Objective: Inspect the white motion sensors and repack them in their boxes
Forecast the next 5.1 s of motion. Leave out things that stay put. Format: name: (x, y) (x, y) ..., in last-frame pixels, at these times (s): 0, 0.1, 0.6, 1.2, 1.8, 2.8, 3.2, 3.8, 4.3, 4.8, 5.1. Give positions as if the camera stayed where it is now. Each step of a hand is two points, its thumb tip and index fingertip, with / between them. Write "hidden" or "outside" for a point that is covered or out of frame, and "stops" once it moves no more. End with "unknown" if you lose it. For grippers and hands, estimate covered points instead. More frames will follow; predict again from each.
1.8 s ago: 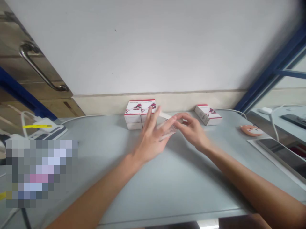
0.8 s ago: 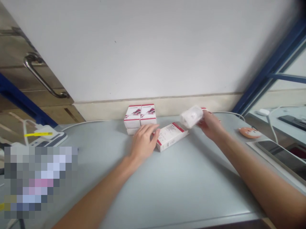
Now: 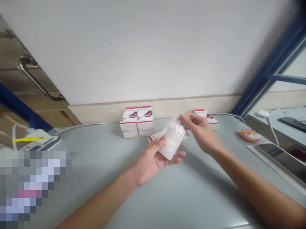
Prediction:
white motion sensor: (172, 141) (175, 140) (177, 142) (172, 144) (164, 144) (177, 153) (173, 155) (175, 156) (167, 145) (158, 139) (143, 127)
clear plastic bag: (175, 134) (177, 132) (186, 124) (193, 115) hidden (169, 125) stops
left hand: (167, 135)/(178, 135) (167, 135)/(179, 136) (174, 142)/(177, 136) (170, 144)/(173, 138) (160, 138)/(172, 134) (172, 140)/(186, 152) (169, 143)/(179, 151) (171, 144)/(182, 151) (163, 137)/(177, 142) (154, 132)/(167, 133) (138, 126)/(148, 120)
right hand: (181, 116)/(179, 124) (183, 114)/(181, 120) (195, 107)/(196, 110) (194, 112)/(201, 115) (173, 124)/(170, 130) (216, 97)/(214, 103) (225, 95)/(222, 100) (208, 108)/(212, 100) (195, 112)/(196, 108) (173, 128)/(168, 124) (180, 124)/(176, 120)

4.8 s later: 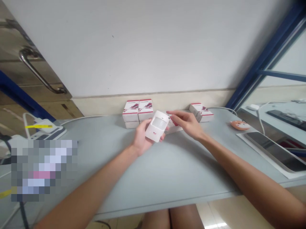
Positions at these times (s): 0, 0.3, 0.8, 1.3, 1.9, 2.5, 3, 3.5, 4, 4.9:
white motion sensor: (157, 126) (144, 115) (150, 119) (153, 120) (159, 124) (158, 123) (163, 126) (173, 126) stops
clear plastic bag: (168, 114) (168, 114) (181, 106) (175, 105) (173, 101) (162, 99) (163, 100) (177, 109) (180, 117) (175, 123)
left hand: (154, 120)/(166, 121) (139, 114)/(149, 109) (144, 115)/(155, 113) (146, 116)/(158, 116) (153, 119)/(159, 110) (153, 118)/(158, 113) (157, 119)/(159, 118) (172, 131)/(171, 126) (173, 133)/(172, 125) (176, 138)/(172, 126)
right hand: (171, 116)/(166, 114) (178, 114)/(174, 112) (185, 106)/(184, 105) (187, 104)/(186, 103) (188, 103)/(186, 101) (184, 104)/(186, 106) (172, 115)/(170, 123) (179, 130)/(171, 124) (180, 139)/(172, 132) unknown

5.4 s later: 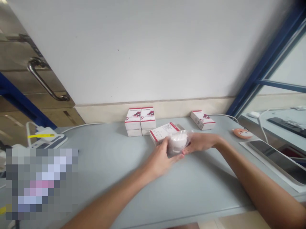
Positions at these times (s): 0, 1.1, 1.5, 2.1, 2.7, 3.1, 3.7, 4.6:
white motion sensor: (177, 142) (156, 125) (156, 126) (158, 126) (165, 124) (166, 127) (164, 127) (169, 130)
clear plastic bag: (178, 139) (160, 126) (157, 126) (159, 126) (165, 124) (166, 127) (164, 127) (169, 130)
left hand: (184, 155)/(176, 143) (153, 120)/(153, 118) (158, 125)/(156, 120) (160, 126)/(151, 116) (164, 134)/(154, 117) (164, 137)/(155, 124) (154, 118)/(154, 137) (170, 135)/(163, 135)
right hand: (183, 157)/(175, 150) (177, 121)/(174, 123) (170, 126)/(168, 129) (171, 127)/(173, 131) (178, 124)/(182, 126) (179, 119)/(181, 124) (177, 120)/(180, 129) (176, 123)/(183, 131)

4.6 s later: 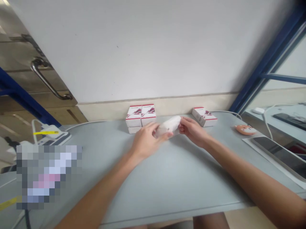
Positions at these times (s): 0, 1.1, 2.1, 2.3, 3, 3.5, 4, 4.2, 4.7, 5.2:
white and red sensor box: (168, 136) (168, 136) (168, 130) (167, 127) (165, 125) (166, 123) (172, 129) (169, 130) (167, 134) (168, 133)
white motion sensor: (169, 126) (162, 135) (181, 118) (179, 116) (181, 111) hidden hidden hidden hidden hidden
clear plastic bag: (169, 126) (162, 134) (181, 118) (179, 116) (181, 111) hidden hidden hidden hidden hidden
right hand: (176, 120)/(183, 127) (169, 144)/(159, 124) (178, 123)/(182, 115) (180, 120)/(181, 113) (182, 114)/(184, 104) (177, 119)/(176, 114) (175, 125)/(183, 110) (172, 130)/(177, 121) (171, 132)/(170, 123) (170, 131)/(169, 125)

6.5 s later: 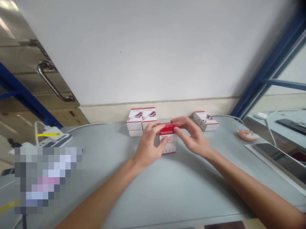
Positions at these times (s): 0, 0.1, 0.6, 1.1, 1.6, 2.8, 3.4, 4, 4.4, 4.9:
white and red sensor box: (167, 137) (168, 136) (162, 123) (145, 103) (131, 109) (134, 111) stops
white and red sensor box: (206, 121) (206, 121) (206, 121) (206, 121) (206, 121) (200, 119) (183, 117) (167, 135) (180, 142) (171, 138)
left hand: (167, 137)/(166, 126) (166, 137)/(165, 127) (150, 124)/(145, 118) (127, 118)/(130, 113) (125, 117)/(133, 112) (130, 117)/(130, 114) (135, 121)/(124, 115) (174, 141)/(163, 125) (174, 148)/(183, 145) (175, 145)/(174, 135)
right hand: (176, 129)/(174, 128) (176, 130)/(174, 129) (169, 140)/(171, 118) (152, 118)/(145, 105) (136, 118)/(127, 114) (198, 125)/(202, 117) (192, 116)/(179, 119) (178, 135)/(174, 128) (182, 124)/(180, 129) (182, 137)/(176, 133)

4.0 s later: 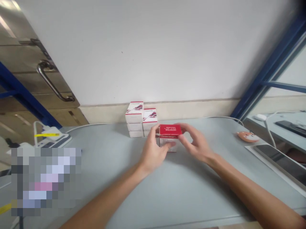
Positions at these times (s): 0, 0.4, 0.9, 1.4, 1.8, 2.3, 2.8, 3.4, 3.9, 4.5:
white and red sensor box: (169, 136) (181, 144) (174, 140) (172, 139) (170, 138) (169, 136) (176, 134) (172, 134) (169, 135) (174, 138)
small white mounting bracket: hidden hidden hidden (171, 136) (174, 134) (179, 129) (194, 128) (190, 129) (186, 129) hidden
left hand: (175, 142)/(164, 126) (175, 149)/(184, 147) (176, 146)/(176, 136) (176, 147)/(163, 137) (171, 145)/(169, 135) (169, 142)/(176, 138) (168, 141)/(175, 137) (168, 139)/(173, 129) (165, 138)/(168, 127) (166, 143)/(179, 140)
right hand: (179, 136)/(175, 129) (183, 125)/(181, 130) (184, 138)/(177, 135) (182, 136)/(184, 133) (186, 129)/(179, 128) (182, 130)/(184, 130) (190, 127)/(188, 126) (180, 136)/(176, 132) (195, 127)/(195, 127) (177, 135)/(173, 136)

